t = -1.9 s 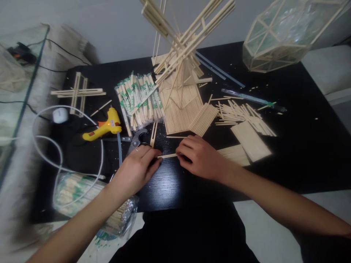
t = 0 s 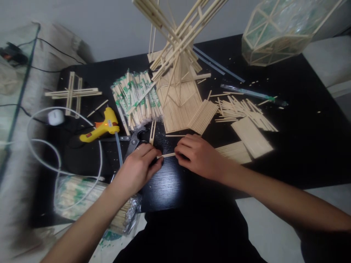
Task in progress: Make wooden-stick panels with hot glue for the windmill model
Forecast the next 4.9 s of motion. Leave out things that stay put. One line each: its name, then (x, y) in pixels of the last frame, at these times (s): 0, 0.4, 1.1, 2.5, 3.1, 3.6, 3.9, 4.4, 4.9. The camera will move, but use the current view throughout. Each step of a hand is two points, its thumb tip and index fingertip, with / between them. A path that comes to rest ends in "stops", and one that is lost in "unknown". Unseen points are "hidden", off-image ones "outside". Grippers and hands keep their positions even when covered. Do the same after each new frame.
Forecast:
narrow wooden stick strip: (170, 155) (170, 154) (170, 156) (171, 154) (172, 142) (170, 137) (169, 148) (170, 159) (171, 156)
left hand: (162, 158)/(162, 159) (163, 158)/(161, 162) (158, 157)/(158, 153) (161, 157)/(161, 156) (153, 150)/(154, 149) (149, 150)/(146, 147) (158, 156)/(157, 149) (164, 165)/(164, 162) (164, 162)/(162, 159)
right hand: (177, 154)/(177, 157) (176, 154)/(177, 156) (177, 155)/(178, 157) (178, 154)/(177, 153) (180, 145)/(180, 140) (186, 133)/(185, 133) (181, 146)/(180, 143) (179, 162)/(172, 158) (181, 153)/(174, 154)

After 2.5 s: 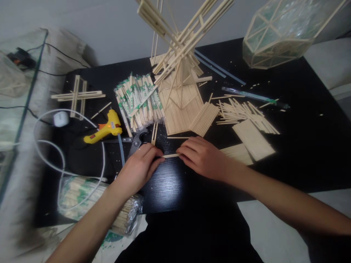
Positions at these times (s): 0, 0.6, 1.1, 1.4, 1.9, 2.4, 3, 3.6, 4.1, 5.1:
narrow wooden stick strip: (172, 156) (174, 144) (172, 139) (171, 150) (172, 161) (172, 157) (175, 158) (174, 159) (174, 159) (172, 164)
rectangular wooden stick panel: (235, 156) (235, 156) (235, 156) (235, 156) (235, 156) (235, 156) (235, 156) (235, 156) (235, 156) (227, 167)
left hand: (163, 158)/(163, 157) (155, 151)/(156, 151) (151, 151)/(148, 149) (160, 158)/(158, 151) (166, 166)/(166, 163) (165, 164)/(164, 160) (166, 164)/(168, 161) (167, 163)/(169, 161) (170, 163)/(170, 164) (160, 168)/(164, 164)
right hand: (180, 155)/(178, 155) (181, 147)/(182, 142) (188, 136)/(186, 135) (183, 149)/(182, 145) (180, 164)/(174, 160) (182, 155)/(176, 156) (183, 156)/(180, 156) (181, 158)/(179, 160) (179, 159)/(179, 161) (225, 170)/(220, 155)

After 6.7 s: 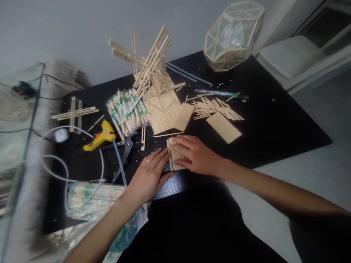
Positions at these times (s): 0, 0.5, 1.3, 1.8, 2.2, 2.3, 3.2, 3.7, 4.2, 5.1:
rectangular wooden stick panel: (179, 153) (178, 154) (189, 149) (182, 153) stops
left hand: (173, 172)/(172, 153) (174, 172)/(172, 154) (170, 172)/(168, 155) (169, 175)/(167, 157) (172, 172)/(171, 155) (173, 172)/(172, 155) (174, 170)/(173, 154) (174, 171)/(172, 148) (175, 170)/(172, 150) (173, 169)/(172, 142)
right hand: (175, 162)/(169, 147) (174, 162)/(169, 148) (186, 156)/(179, 145) (179, 165)/(173, 149) (179, 164)/(173, 149) (179, 165)/(172, 149) (175, 166)/(169, 151) (175, 166)/(168, 150) (175, 166)/(168, 150) (180, 161)/(169, 148)

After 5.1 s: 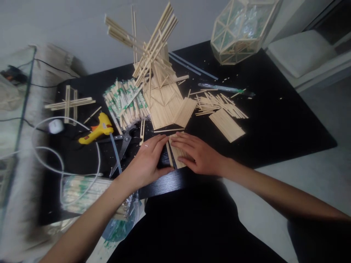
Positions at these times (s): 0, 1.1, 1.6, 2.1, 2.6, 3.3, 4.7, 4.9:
yellow hot glue gun: (99, 129) (99, 129) (99, 129) (99, 129) (99, 129) (99, 129) (120, 158) (138, 164)
narrow wooden stick strip: (169, 154) (164, 156) (175, 158) stops
rectangular wooden stick panel: (182, 150) (188, 156) (186, 156) (185, 155) (184, 156) (183, 157) (185, 152) (184, 153)
left hand: (173, 167)/(172, 138) (167, 171)/(167, 147) (178, 172)/(177, 150) (177, 172)/(177, 150) (155, 154)/(152, 141) (118, 152)/(108, 136) (115, 166)/(126, 166) (133, 172)/(142, 176)
right hand: (180, 158)/(169, 145) (183, 167)/(178, 162) (182, 165)/(175, 149) (180, 165)/(174, 151) (180, 164)/(174, 153) (180, 164)/(174, 153) (184, 179)/(182, 138) (183, 180)/(181, 139)

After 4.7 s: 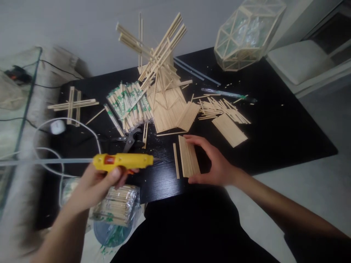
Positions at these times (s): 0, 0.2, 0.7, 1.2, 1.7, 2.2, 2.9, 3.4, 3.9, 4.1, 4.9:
yellow hot glue gun: (124, 161) (142, 168) (148, 167) (148, 167) (149, 164) (149, 159) (148, 154) (148, 151) (146, 149) (144, 148) (114, 138)
rectangular wooden stick panel: (189, 156) (188, 157) (187, 157) (187, 157) (187, 158) (187, 159) (187, 160) (187, 161) (187, 164) (186, 165) (190, 164)
left hand: (119, 169)/(129, 169) (137, 176)/(145, 179) (142, 174)/(146, 179) (143, 174)/(145, 181) (146, 170)/(146, 180) (147, 165)/(146, 176) (147, 158)/(145, 171) (147, 154)/(145, 168) (145, 152)/(143, 166) (145, 151)/(143, 165) (126, 147)/(127, 141)
right hand: (187, 183)/(186, 142) (187, 185)/(185, 143) (186, 185)/(184, 144) (187, 186)/(184, 145) (187, 187)/(184, 146) (187, 187)/(184, 146) (187, 187)/(184, 147) (188, 188)/(184, 148) (189, 193)/(184, 150) (190, 195)/(184, 151) (193, 193)/(186, 151)

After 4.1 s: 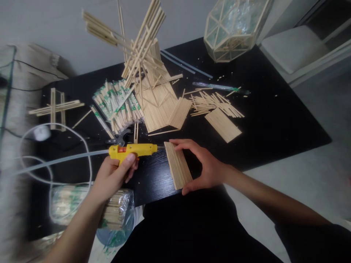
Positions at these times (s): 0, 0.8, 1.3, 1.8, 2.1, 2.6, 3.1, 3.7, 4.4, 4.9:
yellow hot glue gun: (133, 151) (98, 142) (93, 145) (96, 138) stops
rectangular wooden stick panel: (178, 165) (182, 164) (188, 155) (184, 156) (185, 155) (182, 158) stops
left hand: (134, 154)/(134, 168) (114, 151)/(115, 144) (96, 155)/(91, 144) (170, 178)/(168, 149) (174, 178)/(172, 148) (174, 176)/(172, 148) (174, 176)/(171, 146) (174, 177)/(170, 146) (174, 180)/(172, 154) (124, 169)/(129, 169)
right hand: (183, 196)/(174, 151) (186, 194)/(177, 151) (187, 181)/(179, 145) (183, 179)/(175, 146) (183, 179)/(175, 147) (182, 181)/(173, 149) (180, 181)/(172, 149) (179, 182)/(170, 150) stops

